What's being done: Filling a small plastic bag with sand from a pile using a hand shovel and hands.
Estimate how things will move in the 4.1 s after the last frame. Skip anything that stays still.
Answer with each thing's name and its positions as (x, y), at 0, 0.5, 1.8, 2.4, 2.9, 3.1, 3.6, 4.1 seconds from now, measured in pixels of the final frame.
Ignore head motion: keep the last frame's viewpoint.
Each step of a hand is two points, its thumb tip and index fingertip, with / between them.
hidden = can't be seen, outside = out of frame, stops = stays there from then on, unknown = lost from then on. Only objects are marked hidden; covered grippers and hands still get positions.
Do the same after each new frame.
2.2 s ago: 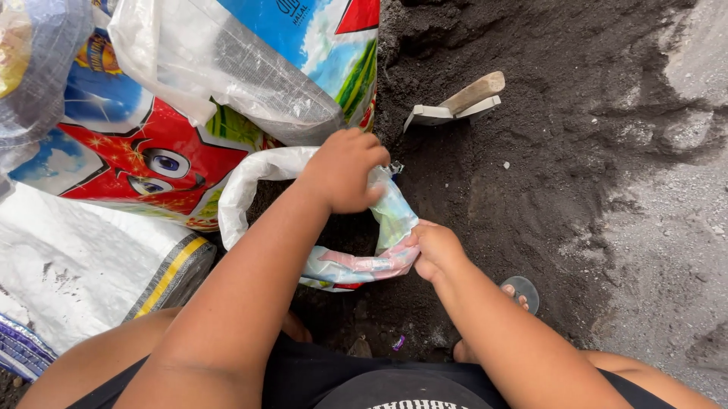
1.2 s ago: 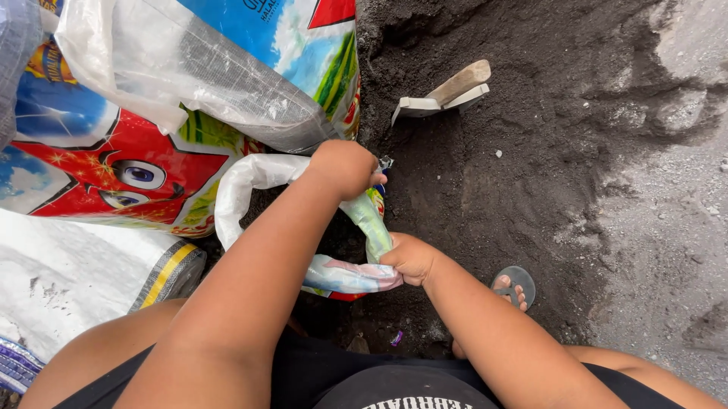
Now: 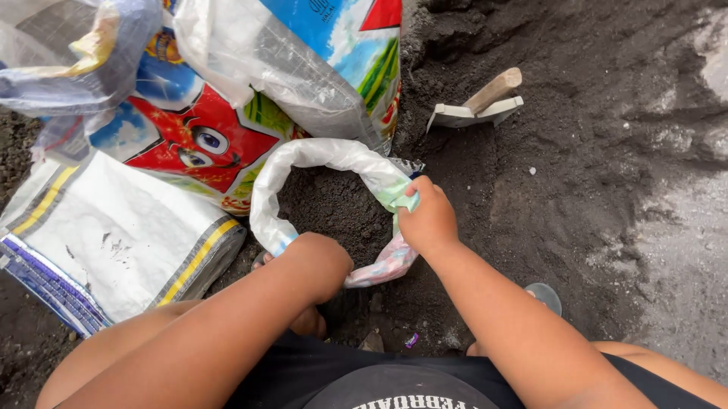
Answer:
small plastic sack with rolled rim: (336, 212) (339, 213) (347, 216) (345, 216) (345, 215) (345, 218) (348, 222) (350, 222)
hand shovel with wooden handle: (472, 108) (472, 108) (490, 125) (493, 200) (484, 172) (484, 164) (488, 162) (509, 133)
left hand: (331, 284)/(331, 280) (314, 194)/(298, 168) (349, 161)/(352, 143) (347, 162)/(350, 145) (348, 164)/(351, 146) (348, 164)/(351, 148) (334, 169)/(340, 146) (315, 177)/(325, 143)
right hand: (405, 212)/(409, 197) (406, 206)/(414, 174) (544, 144)/(548, 140) (503, 239)/(506, 257) (493, 201)/(498, 217) (491, 188)/(498, 204) (501, 207)/(515, 216) (547, 191)/(552, 200)

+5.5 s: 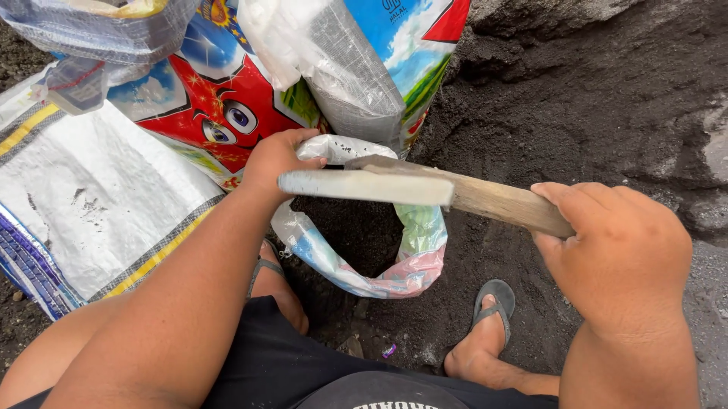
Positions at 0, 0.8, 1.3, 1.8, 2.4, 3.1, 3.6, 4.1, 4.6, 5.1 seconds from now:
small plastic sack with rolled rim: (357, 225) (353, 219) (363, 212) (354, 210) (355, 211) (346, 221) (347, 222) (349, 236) (357, 238) (355, 230)
hand shovel with wooden handle: (415, 191) (511, 161) (500, 245) (489, 221) (492, 199) (510, 184) (470, 179) (431, 203) (423, 205) (496, 173)
left hand: (320, 167)/(313, 137) (391, 203)/(394, 167) (467, 254)/(459, 233) (454, 254)/(446, 241) (448, 254)/(446, 242) (418, 220)/(422, 196) (314, 171)/(334, 140) (309, 184)/(309, 141) (316, 178)/(306, 143) (345, 164)/(325, 145)
right hand: (559, 236)/(550, 187) (558, 235)/(563, 224) (507, 287)/(520, 299) (495, 259)/(500, 271) (494, 227)/(491, 246) (548, 256)/(553, 252) (550, 245)/(560, 217) (559, 235)/(540, 205) (575, 227)/(540, 181) (621, 229)/(618, 182)

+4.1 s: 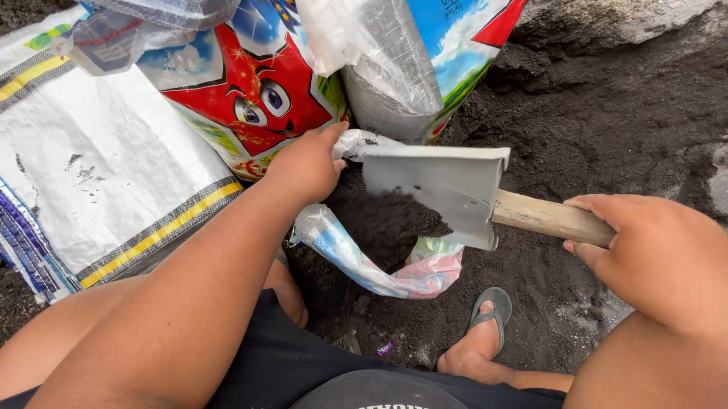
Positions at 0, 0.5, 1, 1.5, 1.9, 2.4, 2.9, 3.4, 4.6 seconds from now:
small plastic sack with rolled rim: (370, 225) (377, 228) (375, 220) (369, 209) (376, 198) (368, 197) (369, 198) (369, 214) (368, 222)
hand shovel with wooden handle: (461, 201) (458, 203) (532, 180) (569, 174) (491, 257) (485, 232) (491, 216) (506, 207) (455, 179)
left hand: (336, 167)/(341, 122) (345, 162)/(338, 124) (375, 151)/(355, 129) (460, 215)/(447, 191) (469, 251)/(450, 235) (455, 253)/(439, 243) (457, 253)/(442, 241) (444, 217)/(433, 197) (333, 156)/(351, 122)
right hand: (590, 248)/(574, 216) (613, 242)/(587, 192) (652, 249)/(658, 203) (596, 264)/(605, 243) (498, 312)/(509, 308) (487, 281)/(490, 281) (487, 259)/(489, 266) (509, 261)/(520, 265) (557, 229)/(585, 197)

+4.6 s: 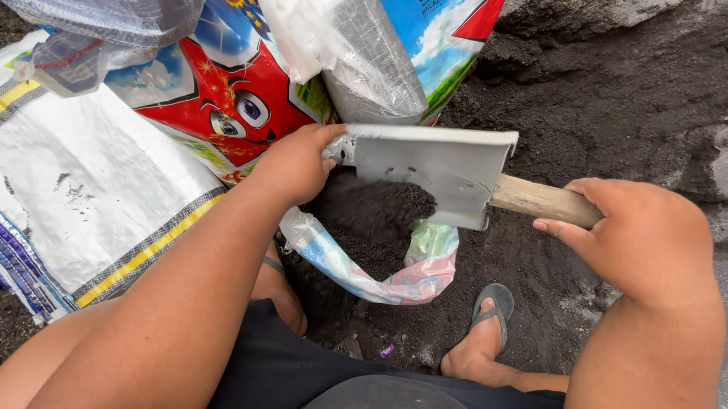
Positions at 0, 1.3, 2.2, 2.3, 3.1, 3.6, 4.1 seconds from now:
small plastic sack with rolled rim: (364, 229) (354, 221) (353, 214) (352, 215) (342, 212) (347, 212) (352, 218)
hand shovel with wooden handle: (449, 182) (534, 151) (482, 263) (482, 258) (485, 229) (484, 224) (493, 203)
left hand: (325, 165)/(342, 129) (404, 200)/(398, 162) (454, 270)/(434, 256) (453, 272)/(433, 257) (440, 267)/(428, 257) (443, 269)/(433, 257) (443, 273)/(434, 254)
right hand: (554, 229)/(581, 195) (585, 238)/(607, 217) (497, 302)/(502, 316) (495, 297)/(499, 310) (499, 259)/(500, 280) (492, 255)/(490, 274) (496, 229)/(493, 254)

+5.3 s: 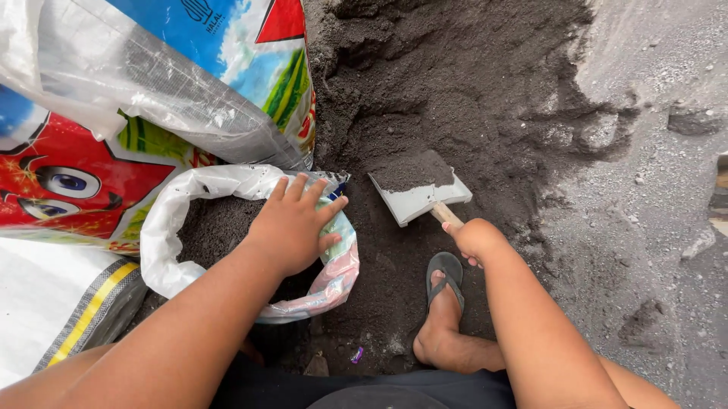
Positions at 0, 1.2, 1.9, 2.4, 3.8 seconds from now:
small plastic sack with rolled rim: (250, 244) (268, 255) (267, 249) (278, 252) (279, 238)
hand shovel with wooden handle: (425, 193) (335, 185) (266, 199) (361, 131) (417, 187)
left hand: (340, 234)/(341, 196) (223, 201)/(224, 175) (200, 219)/(206, 171) (236, 209)/(210, 175) (210, 182)/(206, 180)
right hand: (451, 226)/(467, 244) (426, 213)/(443, 190) (394, 196)/(393, 151) (461, 177)/(470, 144) (330, 198)/(351, 185)

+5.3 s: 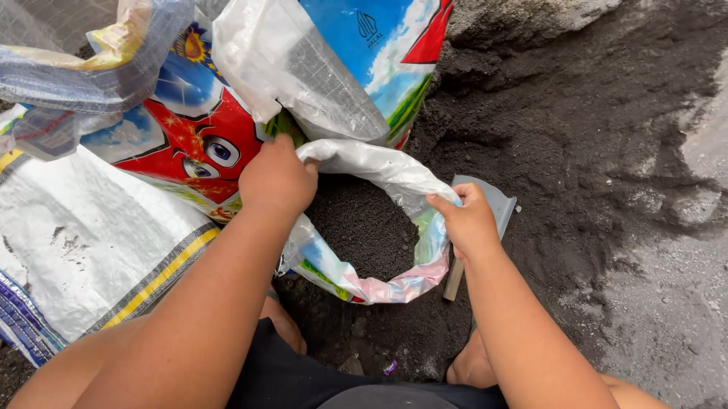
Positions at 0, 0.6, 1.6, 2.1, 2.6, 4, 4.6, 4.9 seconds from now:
small plastic sack with rolled rim: (358, 224) (355, 218) (342, 227) (358, 229) (342, 238) (358, 242) (353, 238) (352, 224)
hand shovel with wooden handle: (487, 211) (487, 211) (466, 233) (464, 234) (475, 231) (455, 151) (480, 170) (508, 163)
left hand: (304, 164)/(287, 156) (388, 306)/(374, 297) (438, 297)/(419, 293) (453, 234)/(426, 220) (405, 219)/(384, 214) (430, 228)/(415, 213) (375, 207)/(375, 179) (389, 173)/(386, 158)
right hand: (428, 194)/(446, 194) (439, 201)/(430, 204) (435, 289)/(446, 276) (445, 287)/(450, 281) (458, 283)/(457, 279) (459, 196)/(471, 198) (492, 230)/(505, 226) (536, 239)/(550, 226)

